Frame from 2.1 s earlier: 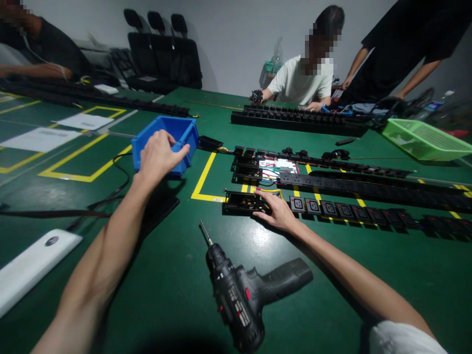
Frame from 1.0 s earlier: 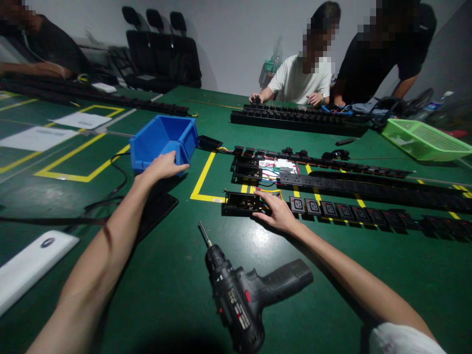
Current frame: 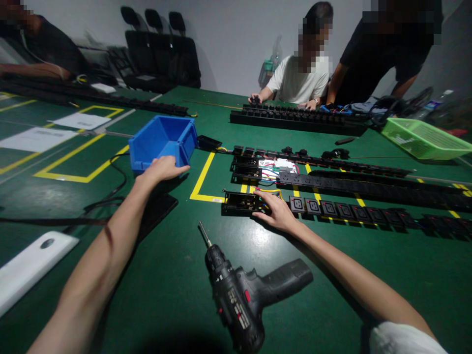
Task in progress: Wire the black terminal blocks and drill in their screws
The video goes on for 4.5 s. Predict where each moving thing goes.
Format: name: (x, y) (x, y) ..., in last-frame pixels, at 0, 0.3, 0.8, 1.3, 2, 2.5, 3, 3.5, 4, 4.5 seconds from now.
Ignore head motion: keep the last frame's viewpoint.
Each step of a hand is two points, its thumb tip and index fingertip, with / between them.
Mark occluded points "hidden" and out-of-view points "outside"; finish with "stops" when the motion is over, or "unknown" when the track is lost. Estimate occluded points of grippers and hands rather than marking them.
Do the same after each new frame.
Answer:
left hand: (191, 169)/(174, 171) (190, 168)/(175, 167) (180, 169)/(173, 163) (211, 173)/(210, 171) (228, 193)/(231, 190) (227, 196)/(227, 191) (225, 196)/(218, 198) (226, 199)/(224, 194) stops

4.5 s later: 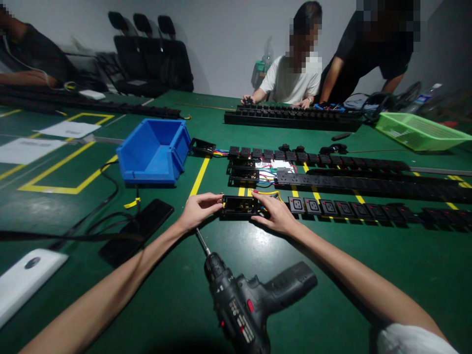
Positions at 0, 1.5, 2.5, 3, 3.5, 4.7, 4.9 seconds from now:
black cordless drill: (249, 302) (249, 302) (249, 302) (244, 306) (339, 289) (338, 265) (343, 267)
left hand: (225, 207)/(224, 198) (224, 210)/(225, 195) (223, 210)/(224, 195) (223, 209)/(224, 195) (223, 202)/(224, 195) (247, 208)/(250, 205) (248, 212)/(250, 209)
right hand: (254, 218)/(252, 193) (255, 218)/(254, 193) (287, 343)/(256, 283) (256, 312)/(236, 279) (331, 312)/(316, 299) (321, 275)/(313, 273) (325, 280)/(315, 275)

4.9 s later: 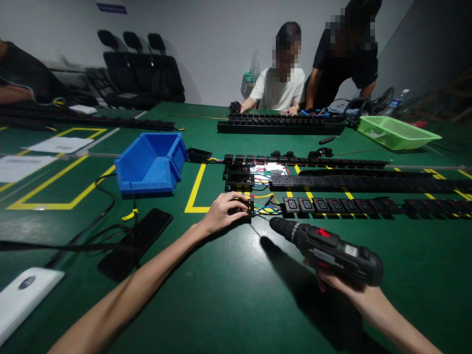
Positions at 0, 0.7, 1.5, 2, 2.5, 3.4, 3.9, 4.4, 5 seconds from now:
black cordless drill: (336, 258) (342, 264) (344, 262) (340, 245) (334, 242) (323, 235) (346, 240) (353, 244) (348, 241)
right hand: (321, 269)/(312, 268) (323, 278)/(316, 277) (324, 272)/(315, 269) (321, 262)/(314, 244) unknown

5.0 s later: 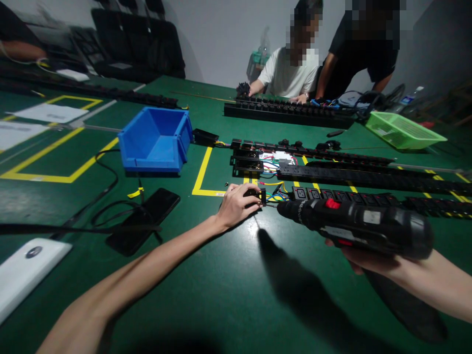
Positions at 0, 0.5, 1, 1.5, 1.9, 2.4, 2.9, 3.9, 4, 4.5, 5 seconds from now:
black cordless drill: (366, 229) (365, 228) (347, 221) (336, 216) (331, 211) (334, 212) (327, 203) (314, 188) (314, 187) (311, 181) (313, 181)
black terminal block: (250, 197) (250, 197) (250, 198) (250, 197) (250, 196) (250, 194) (249, 190) (248, 178) stops
left hand: (261, 205)/(260, 204) (261, 206)/(262, 195) (261, 207)/(261, 194) (260, 206)/(262, 191) (261, 206)/(259, 192) (255, 205)/(253, 186) (253, 201)/(254, 184) (251, 187)/(250, 171) stops
right hand: (345, 253)/(337, 245) (345, 251)/(335, 242) (331, 240)/(326, 238) (318, 235)/(328, 241) (318, 232)/(336, 238) (323, 235)/(325, 237) unknown

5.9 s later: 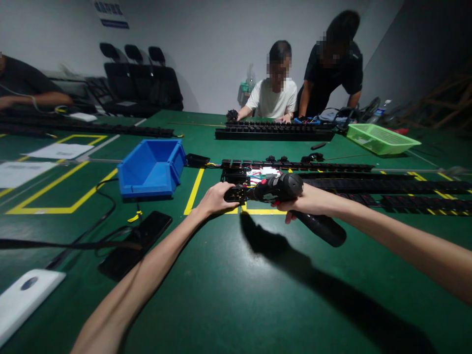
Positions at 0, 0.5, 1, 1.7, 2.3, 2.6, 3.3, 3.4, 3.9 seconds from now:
right hand: (279, 212)/(272, 203) (278, 212)/(272, 204) (277, 212)/(275, 206) (276, 211)/(273, 204) (279, 208)/(275, 197) (278, 209)/(279, 205) (278, 212)/(280, 210) (277, 212)/(281, 211) (279, 214)/(283, 214)

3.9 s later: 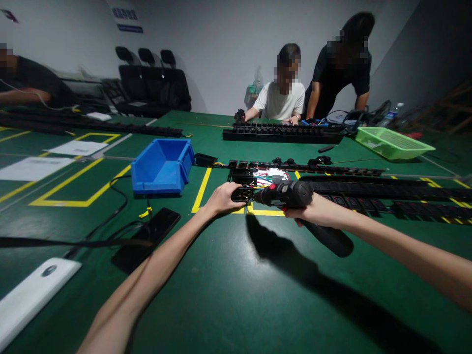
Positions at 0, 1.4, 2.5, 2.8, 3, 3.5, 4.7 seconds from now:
black cordless drill: (291, 199) (329, 243) (253, 283) stops
black terminal block: (240, 195) (241, 198) (238, 208) stops
left hand: (244, 203)/(243, 188) (244, 207)/(242, 192) (225, 199)/(224, 187) (187, 175)/(171, 164) (191, 184)/(174, 184) (191, 185)/(177, 187) (191, 181)/(179, 184)
right hand: (287, 215)/(292, 216) (318, 262)/(310, 253) (268, 289)/(245, 260) (273, 300)/(246, 260) stops

